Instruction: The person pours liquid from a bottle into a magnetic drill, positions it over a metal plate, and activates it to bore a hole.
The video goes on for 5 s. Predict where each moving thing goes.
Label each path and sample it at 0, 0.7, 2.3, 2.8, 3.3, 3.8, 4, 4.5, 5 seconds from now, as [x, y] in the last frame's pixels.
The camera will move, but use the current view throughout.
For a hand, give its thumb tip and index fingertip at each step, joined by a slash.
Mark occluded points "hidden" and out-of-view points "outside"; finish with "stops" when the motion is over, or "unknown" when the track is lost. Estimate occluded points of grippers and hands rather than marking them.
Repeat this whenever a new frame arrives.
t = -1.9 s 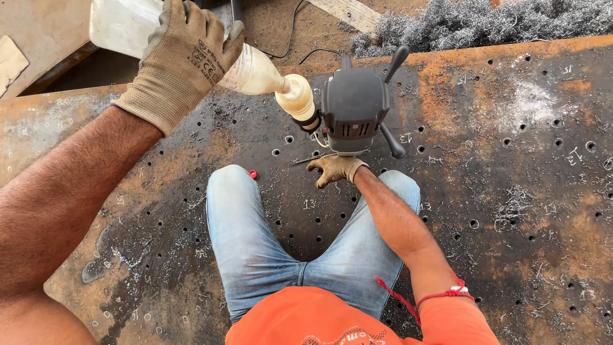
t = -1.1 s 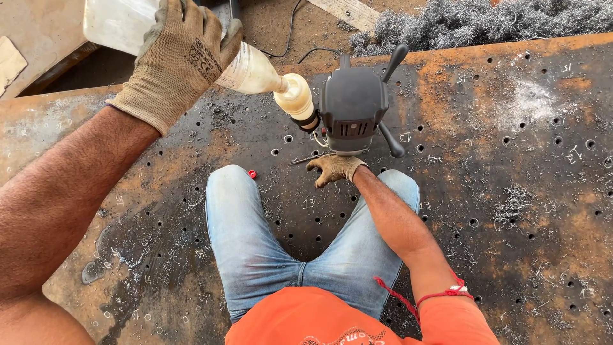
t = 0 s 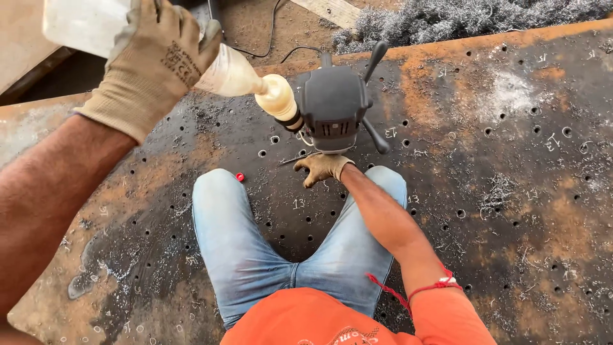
clear plastic bottle: [148, 43] [151, 44] hidden hidden hidden [169, 40] [170, 39] [194, 89] [253, 117]
right hand: [308, 187]/[295, 167] [310, 187]/[297, 168] [312, 188]/[297, 168] [314, 187]/[299, 168] [313, 183]/[299, 166] [318, 182]/[306, 164] [320, 181]/[307, 164] [317, 180]/[307, 161] [313, 190]/[307, 166]

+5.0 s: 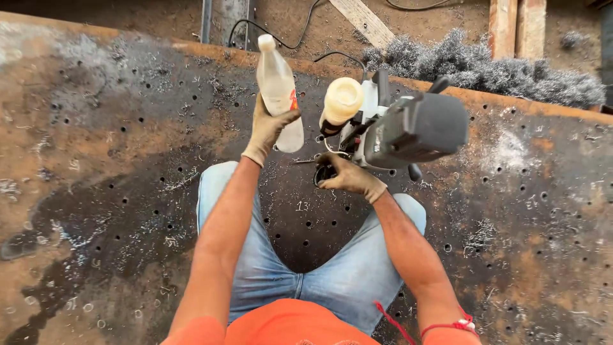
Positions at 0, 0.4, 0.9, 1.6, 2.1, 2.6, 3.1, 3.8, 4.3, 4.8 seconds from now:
clear plastic bottle: [279, 94] [311, 95] [336, 107] [342, 105] [346, 105] [345, 108] [347, 107] [337, 114] [332, 115] [332, 117]
black reservoir cap: [324, 174] [323, 173] [377, 119] [376, 117] [375, 118] [376, 121] [377, 122] [376, 122] hidden hidden
left hand: [301, 110]/[275, 82] [327, 121]/[298, 85] [345, 131]/[322, 93] [352, 131]/[325, 94] [355, 130]/[327, 93] [353, 133]/[328, 93] [354, 134]/[331, 95] [351, 139]/[335, 105] [346, 141]/[337, 105] [345, 142]/[333, 106]
right hand: [320, 185]/[316, 160] [312, 191]/[316, 149] [381, 139]/[368, 97] [361, 135]/[375, 96] [366, 146]/[367, 95] [363, 146]/[374, 98] [362, 146]/[374, 102] [357, 137]/[383, 119] [353, 135]/[369, 118] [356, 137]/[367, 117]

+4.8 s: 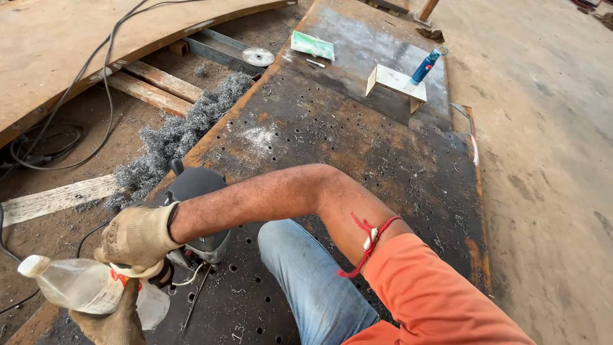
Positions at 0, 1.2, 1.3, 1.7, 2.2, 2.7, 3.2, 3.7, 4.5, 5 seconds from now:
clear plastic bottle: [94, 289] [82, 281] [81, 284] [83, 277] [85, 277] [88, 274] [83, 274] [91, 276] stops
left hand: [132, 281]/[82, 284] [119, 278]/[67, 283] [119, 279]/[66, 283] [121, 274]/[63, 282] [122, 273]/[63, 281] [124, 271]/[65, 280] [122, 271]/[62, 281] [125, 270]/[73, 275] [131, 274]/[75, 278] [131, 275]/[75, 279]
right hand: [125, 271]/[109, 254] [118, 270]/[111, 233] [113, 271]/[121, 227] [126, 259]/[91, 237] [100, 261]/[114, 224] [126, 254]/[91, 238] [112, 259]/[107, 221] [109, 263]/[120, 230] [124, 271]/[107, 236] [128, 265]/[116, 240]

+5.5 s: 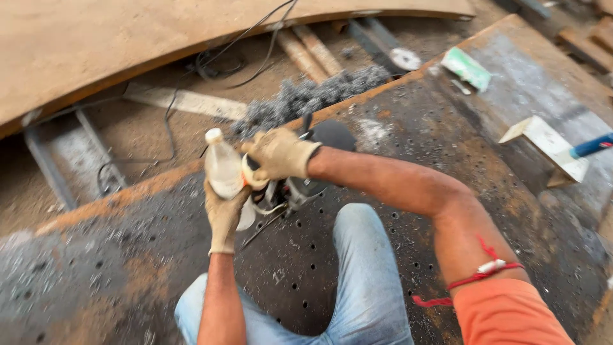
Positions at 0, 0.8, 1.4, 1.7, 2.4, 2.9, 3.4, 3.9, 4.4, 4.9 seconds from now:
clear plastic bottle: [227, 175] [101, 231] [141, 219] [140, 224] [168, 234] [182, 261] [162, 263] [158, 261] [157, 268] [154, 267]
black reservoir cap: [254, 161] [213, 166] stops
small red bottle cap: [163, 283] [163, 283] hidden hidden hidden [229, 220] [200, 212] [198, 217] [192, 228] [205, 226]
left hand: [250, 185]/[215, 168] [146, 225]/[83, 230] [176, 218]/[123, 213] [178, 223]/[125, 218] [189, 244]/[145, 221] [185, 285]/[167, 249] [178, 288]/[165, 250] [178, 287]/[165, 250] [181, 288]/[166, 250] [177, 281]/[165, 245]
right hand: [255, 175]/[249, 149] [206, 276]/[202, 264] [204, 280]/[203, 277] [201, 292]/[196, 279] [232, 264]/[232, 266] [229, 218]/[226, 219] [219, 210]/[216, 212] [218, 216]/[215, 215] [218, 228]/[207, 220] [224, 223]/[222, 216]

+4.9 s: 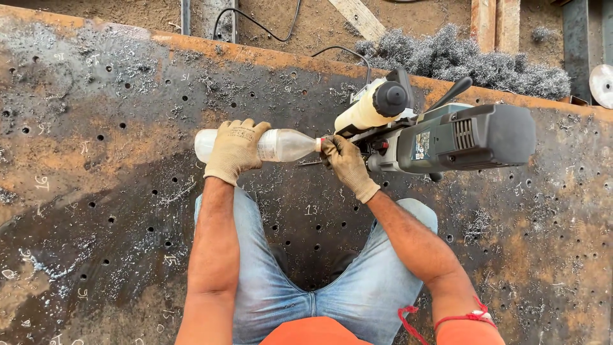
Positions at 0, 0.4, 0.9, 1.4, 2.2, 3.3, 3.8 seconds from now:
clear plastic bottle: [256, 146] [255, 144] [255, 146] [255, 142] [253, 138] [270, 163] outside
small red bottle cap: [323, 145] [321, 144] [321, 147] [320, 143] hidden hidden outside
left hand: [258, 166]/[268, 129] [257, 159]/[268, 127] [254, 164]/[267, 129] [256, 160]/[267, 126] [256, 152]/[267, 122] [273, 135]/[259, 96] [284, 135]/[263, 98]
right hand: [325, 147]/[326, 140] [323, 147]/[320, 140] [317, 147]/[315, 138] [316, 146]/[314, 138] [319, 137]/[312, 139] [308, 156]/[308, 165] [307, 140]/[304, 147]

